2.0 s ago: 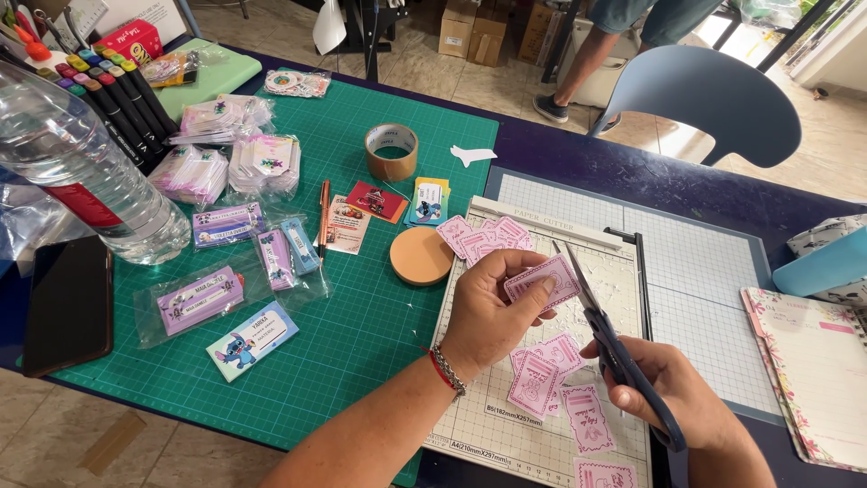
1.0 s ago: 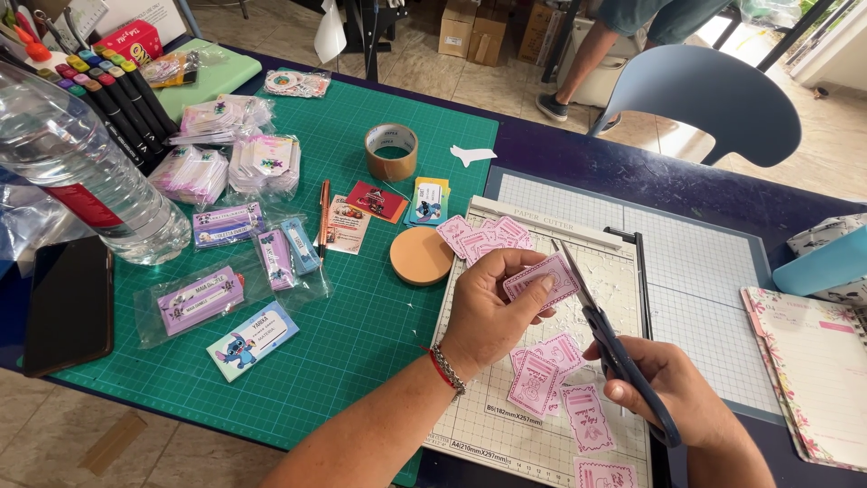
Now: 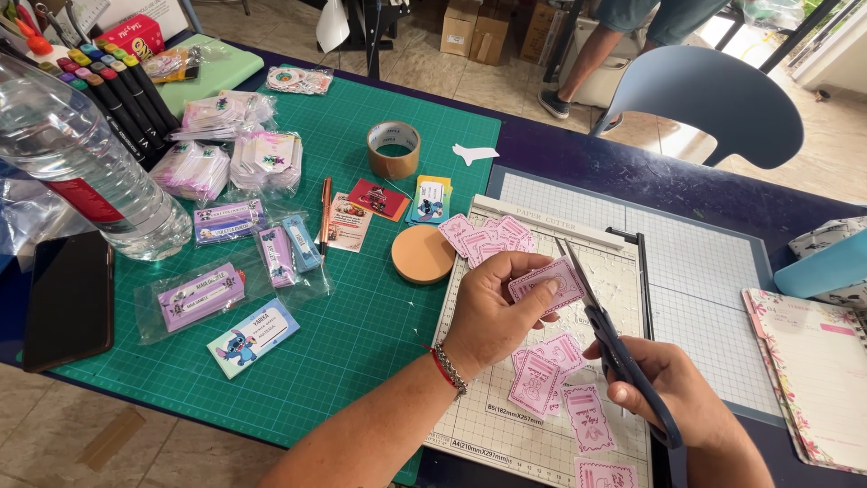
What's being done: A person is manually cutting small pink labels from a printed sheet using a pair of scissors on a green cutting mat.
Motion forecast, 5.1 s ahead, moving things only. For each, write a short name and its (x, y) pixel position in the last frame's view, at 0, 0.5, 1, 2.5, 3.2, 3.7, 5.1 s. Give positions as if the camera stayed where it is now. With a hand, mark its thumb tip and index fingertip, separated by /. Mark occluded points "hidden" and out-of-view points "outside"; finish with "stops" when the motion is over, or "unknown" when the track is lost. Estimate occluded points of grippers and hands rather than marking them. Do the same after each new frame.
dark blue-handled scissors: (606, 336) (606, 336) (605, 335) (607, 333) (605, 334) (603, 335) (645, 304)
pink paper label: (546, 285) (546, 284) (546, 283) (545, 285) (537, 272) (533, 268) (476, 245)
left hand: (555, 288)/(552, 268) (554, 287)/(552, 266) (554, 286)/(551, 264) (555, 283)/(548, 259) (541, 272)/(527, 238) (538, 268)/(525, 235) (546, 415)/(545, 356)
right hand: (611, 389)/(587, 363) (604, 383)/(588, 365) (604, 385)/(587, 365) (613, 386)/(587, 360) (614, 393)/(588, 364) (612, 394)/(590, 370) (621, 345)/(610, 325)

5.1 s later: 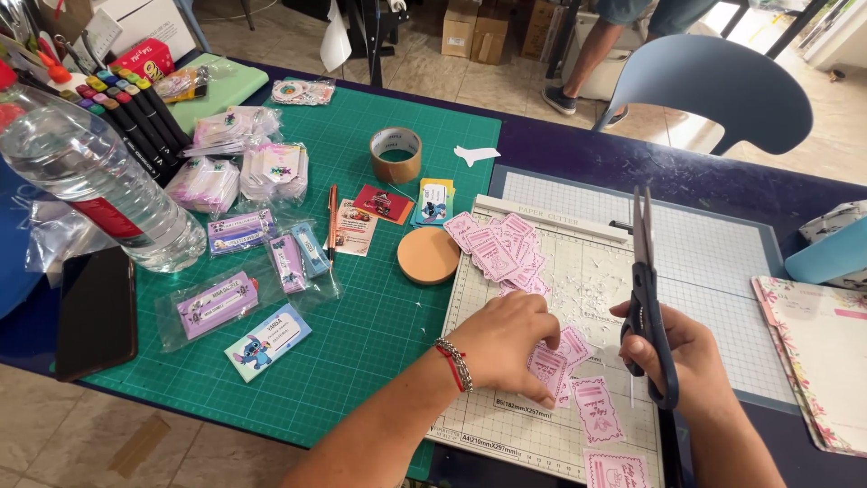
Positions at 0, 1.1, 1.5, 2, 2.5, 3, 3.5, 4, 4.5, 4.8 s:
dark blue-handled scissors: (646, 296) (608, 325) stops
pink paper label: (546, 369) (565, 309) (566, 309) (567, 309) (566, 309) (567, 309) (567, 310) (563, 305) (552, 292) (543, 285)
left hand: (552, 408)/(550, 350) (566, 301)/(536, 274) (567, 299)/(536, 275) (567, 301)/(533, 278) (566, 298)/(535, 277) (566, 298)/(534, 277) (566, 300)/(535, 278) (563, 293)/(533, 275) (555, 282)/(527, 262) (550, 274)/(520, 254)
right hand: (624, 337)/(613, 318) (618, 383)/(594, 374) (616, 382)/(595, 377) (613, 383)/(595, 375) (612, 383)/(594, 375) (611, 382)/(592, 372) (609, 382)/(595, 376) (611, 382)/(602, 379) (612, 384)/(581, 348) (612, 384)/(583, 350)

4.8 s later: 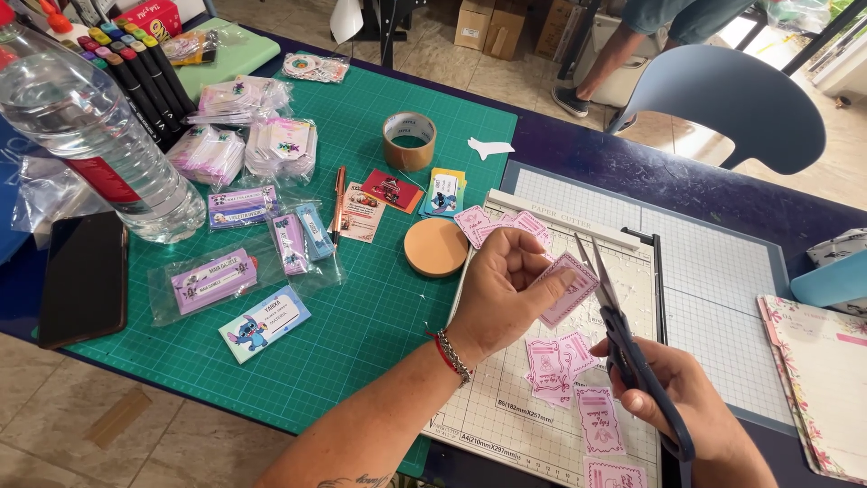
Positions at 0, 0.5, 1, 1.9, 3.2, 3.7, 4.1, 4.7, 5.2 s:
pink paper label: (564, 289) (553, 282) (562, 290) (571, 305) (559, 269) (556, 268) (555, 268) (567, 282) (581, 306)
left hand: (571, 277)/(540, 254) (567, 273)/(552, 252) (575, 281)/(577, 267) (585, 302)/(588, 281) (561, 268)/(543, 237) (559, 268)/(545, 237) (559, 267)/(547, 237) (570, 282)/(568, 251) (585, 303)/(582, 275)

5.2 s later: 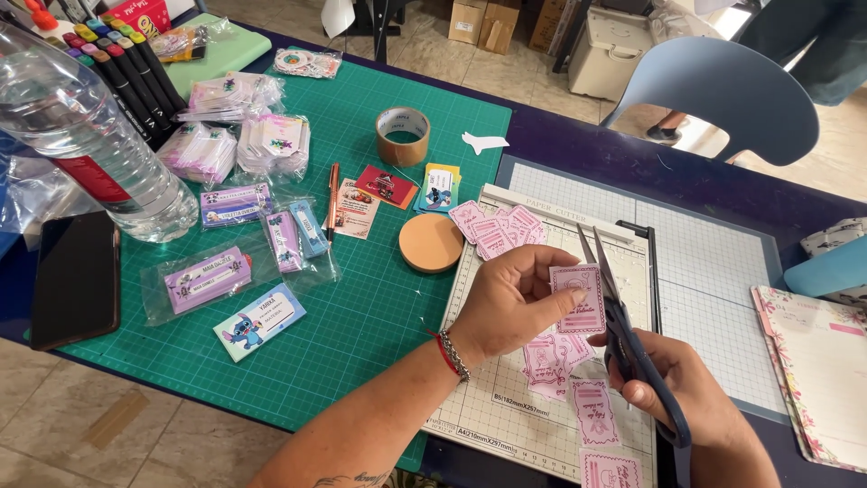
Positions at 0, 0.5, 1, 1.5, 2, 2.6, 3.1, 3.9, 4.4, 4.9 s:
pink paper label: (577, 298) (577, 297) (577, 297) (577, 298) (574, 295) (565, 285) (556, 276) (550, 270) (549, 269) (557, 281)
left hand: (580, 295)/(577, 267) (579, 295)/(578, 267) (579, 294)/(578, 268) (580, 296)/(577, 268) (577, 291)/(575, 262) (568, 279)/(560, 248) (564, 272)/(553, 244) (559, 267)/(552, 246) (557, 265)/(553, 246) (569, 281)/(566, 258)
right hand: (629, 388)/(594, 350) (629, 390)/(597, 356) (627, 388)/(594, 352) (625, 388)/(616, 383) (627, 386)/(595, 351) (629, 385)/(598, 353) (630, 387)/(602, 357) (623, 386)/(604, 360) (619, 386)/(608, 362) (624, 389)/(595, 353)

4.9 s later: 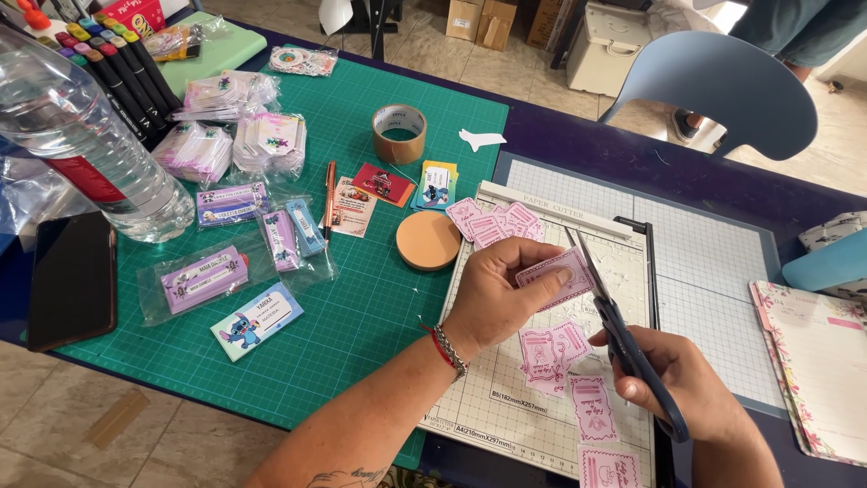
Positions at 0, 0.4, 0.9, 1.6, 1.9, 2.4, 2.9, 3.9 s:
pink paper label: (554, 278) (553, 278) (561, 289) (557, 282) (557, 283) (561, 289) (555, 277) (546, 258)
left hand: (566, 278)/(563, 255) (565, 275)/(563, 255) (571, 287)/(570, 267) (569, 279)/(564, 260) (569, 279)/(565, 263) (572, 286)/(570, 267) (567, 279)/(557, 247) (555, 263)/(536, 229)

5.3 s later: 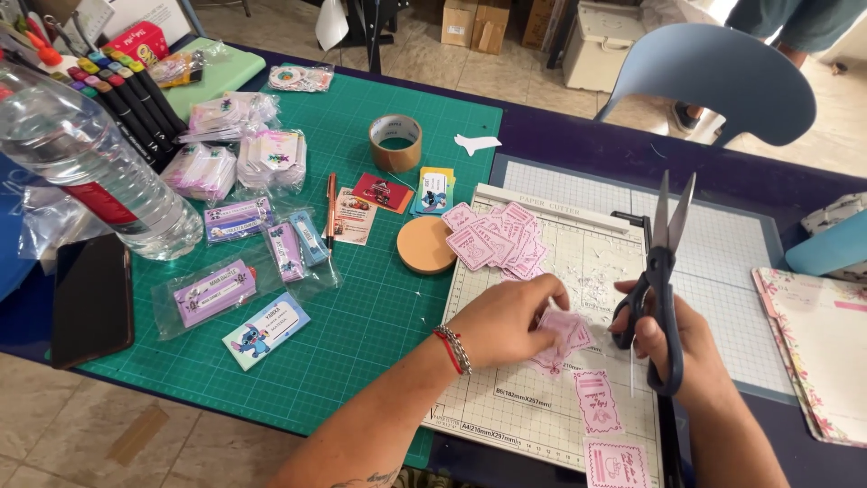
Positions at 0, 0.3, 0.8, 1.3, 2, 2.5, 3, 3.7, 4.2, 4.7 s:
dark blue-handled scissors: (660, 278) (628, 300) (613, 309) (613, 310) (615, 309) (614, 309) (611, 311) (607, 315) (606, 320) (613, 314)
pink paper label: (564, 329) (563, 289) (570, 298) (573, 301) (575, 301) (575, 301) (565, 291) (550, 277) (540, 273) (547, 278)
left hand: (557, 337)/(562, 314) (559, 277)/(576, 258) (566, 285)/(556, 259) (567, 287)/(559, 264) (568, 290)/(561, 265) (570, 290)/(561, 268) (562, 279)/(550, 252) (555, 267)/(540, 243) (553, 264)/(544, 243) (557, 269)/(557, 252)
right hand: (639, 321)/(617, 292) (629, 357)/(593, 312) (622, 370)/(594, 357) (621, 375)/(592, 353) (622, 375)/(592, 348) (625, 376)/(600, 359) (625, 376)/(585, 327) (622, 379)/(586, 331) (618, 378)/(585, 341) (626, 377)/(589, 334)

